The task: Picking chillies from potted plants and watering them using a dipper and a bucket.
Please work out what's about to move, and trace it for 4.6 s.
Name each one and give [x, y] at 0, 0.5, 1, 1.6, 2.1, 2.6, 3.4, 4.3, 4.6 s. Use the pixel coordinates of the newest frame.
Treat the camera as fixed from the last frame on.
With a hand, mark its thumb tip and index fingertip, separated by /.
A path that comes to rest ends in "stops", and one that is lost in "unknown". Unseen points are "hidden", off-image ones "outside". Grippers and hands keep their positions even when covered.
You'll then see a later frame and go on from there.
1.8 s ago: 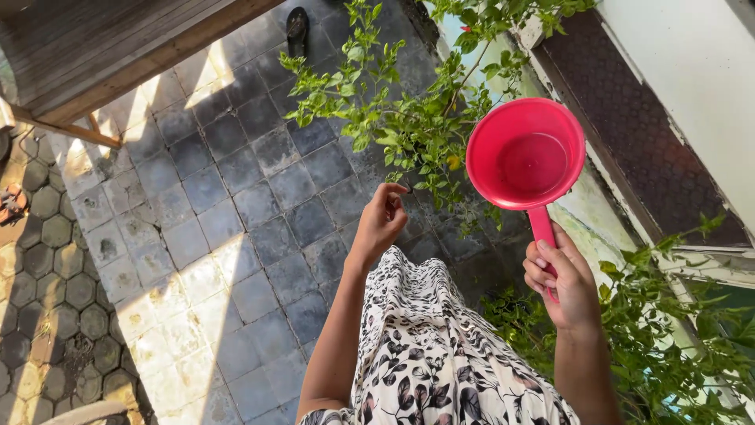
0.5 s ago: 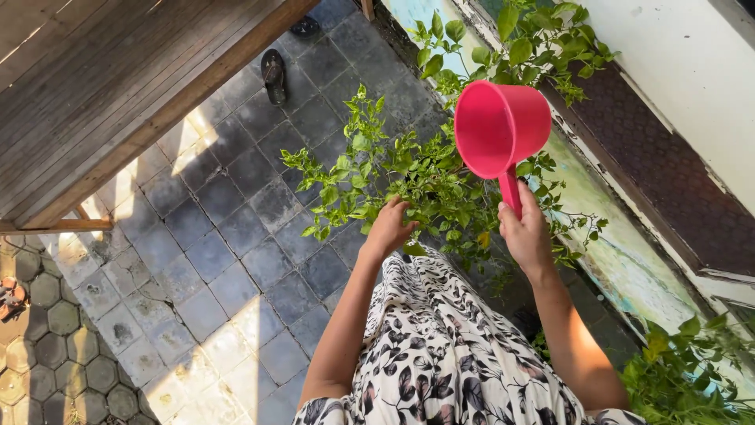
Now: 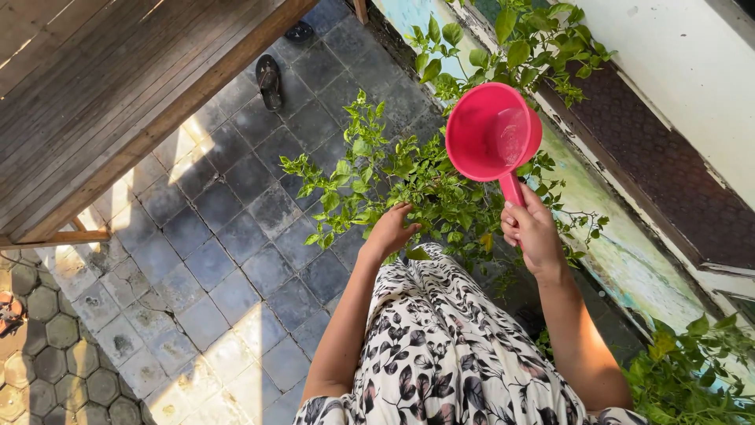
pink plastic dipper: [493, 133] [502, 132] [500, 129] [504, 127] [508, 128] [510, 129] [509, 131] [492, 130] [479, 126]
right hand: [508, 204]/[503, 181] [498, 205]/[506, 182] [506, 202]/[502, 183] [498, 201]/[501, 181] [504, 203]/[502, 184] [499, 203]/[510, 178] [498, 205]/[507, 185] [486, 206]/[501, 182] [482, 205]/[496, 181]

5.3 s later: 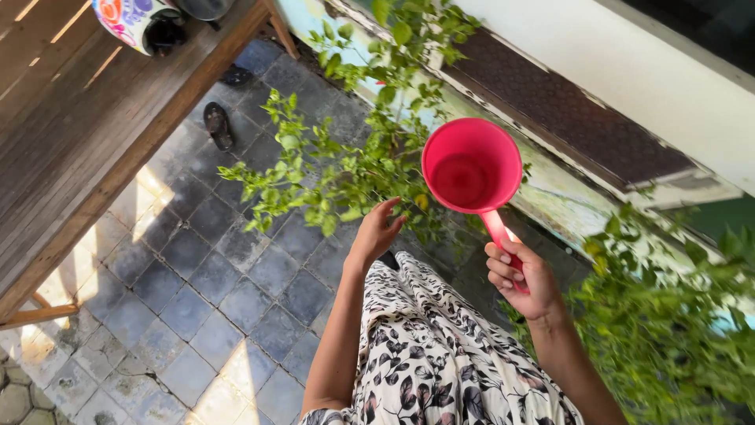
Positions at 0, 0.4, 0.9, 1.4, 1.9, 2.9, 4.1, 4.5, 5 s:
pink plastic dipper: [472, 166] [484, 203] [551, 262] [638, 376] outside outside [697, 415] [655, 387] [637, 364]
black bucket with yellow handle: hidden hidden hidden outside outside outside outside outside [605, 359]
left hand: [405, 219]/[399, 198] [410, 256]/[407, 235] [423, 290]/[426, 266] [463, 345]/[469, 327] [518, 409]/[522, 390] outside/[553, 422] [532, 394]/[529, 391] [550, 373]/[549, 371] [570, 369]/[561, 363]
right hand: [506, 241]/[504, 244] [514, 295]/[501, 276] [553, 383]/[540, 358] outside outside outside outside [648, 414]/[651, 409] [637, 396]/[641, 389]

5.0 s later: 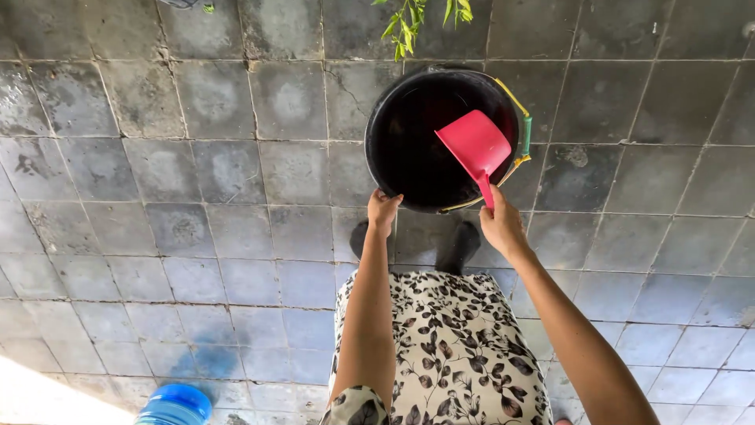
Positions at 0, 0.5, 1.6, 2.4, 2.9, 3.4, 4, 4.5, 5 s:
pink plastic dipper: [474, 144] [493, 130] [451, 149] [425, 105] [410, 150] [409, 107] [418, 133] [398, 270] outside
black bucket with yellow handle: [442, 139] [461, 133] [480, 149] [432, 126] [439, 136] [416, 136] [398, 164] stops
left hand: [402, 195]/[391, 188] [409, 173]/[396, 151] [420, 168]/[414, 124] [380, 119]/[367, 92] [392, 124]/[382, 95] [361, 140]/[339, 128] [376, 215]/[371, 205] [369, 331]/[373, 311] [364, 387]/[370, 357]
right hand: [485, 206]/[490, 184] [501, 187]/[510, 168] [469, 185]/[468, 178] [455, 138]/[457, 129] [447, 172]/[444, 173] [462, 148]/[450, 147] [484, 199]/[465, 193] [529, 416]/[496, 390] outside

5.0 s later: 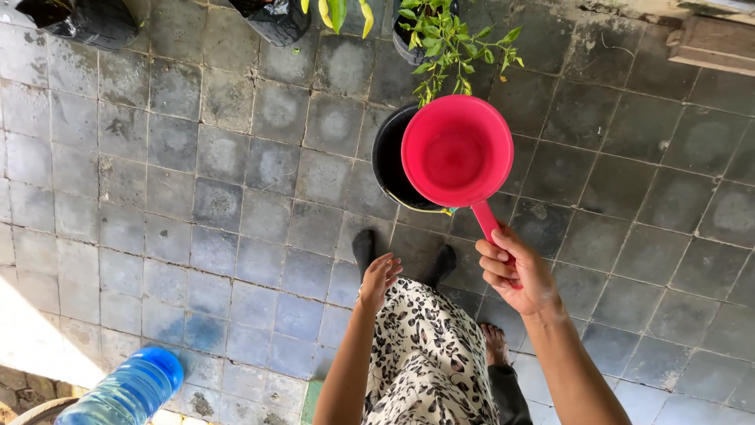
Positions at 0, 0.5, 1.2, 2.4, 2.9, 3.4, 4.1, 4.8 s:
pink plastic dipper: [458, 152] [469, 176] [522, 264] [709, 308] outside outside outside outside
left hand: [389, 261]/[392, 253] [391, 279]/[395, 266] [391, 289]/[397, 272] [371, 287]/[375, 265] [392, 283]/[393, 263] [389, 276]/[390, 259] [391, 276]/[392, 258] [394, 271]/[392, 254]
right hand: [498, 232]/[493, 228] [520, 271]/[522, 276] [569, 368]/[583, 390] outside outside outside outside [746, 398]/[750, 371]

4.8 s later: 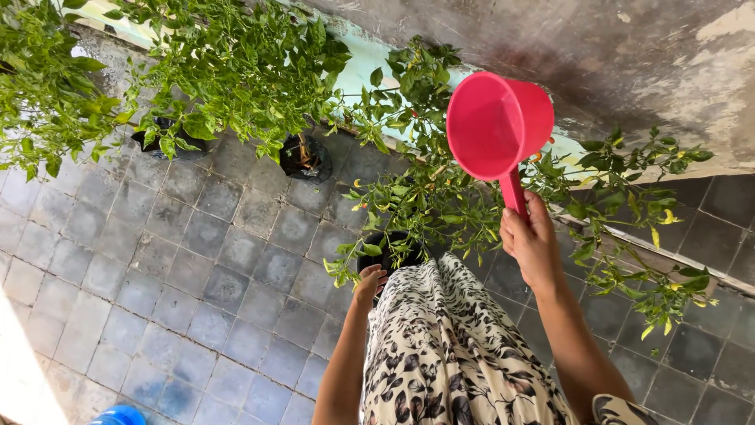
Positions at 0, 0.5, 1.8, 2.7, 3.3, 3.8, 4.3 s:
pink plastic dipper: [499, 126] [482, 128] [473, 138] [469, 138] [468, 128] [487, 132] [488, 134]
left hand: [381, 268]/[381, 262] [381, 248]/[383, 239] [390, 186]/[393, 180] [390, 188]/[395, 182] [391, 189]/[395, 182] [393, 189]/[395, 185] [394, 192]/[396, 189]

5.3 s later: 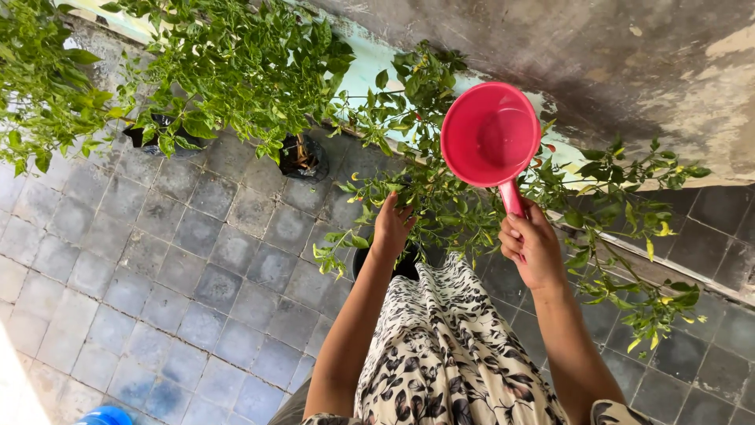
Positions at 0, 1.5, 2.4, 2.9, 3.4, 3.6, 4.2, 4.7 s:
pink plastic dipper: [491, 135] [471, 120] [446, 88] [421, 49] [421, 40] [433, 40] [429, 43] [430, 53]
left hand: [393, 194]/[399, 190] [330, 176]/[345, 166] [303, 126]/[304, 110] [324, 115]/[308, 90] [337, 127]/[327, 105] [344, 131]/[336, 109] [333, 134]/[333, 111] [330, 134]/[330, 112]
right hand: [512, 216]/[506, 201] [482, 216]/[483, 202] [458, 190]/[456, 171] [450, 160]/[442, 138] [447, 154]/[444, 130] [453, 154]/[452, 137] [459, 151]/[452, 129] [449, 162]/[449, 139]

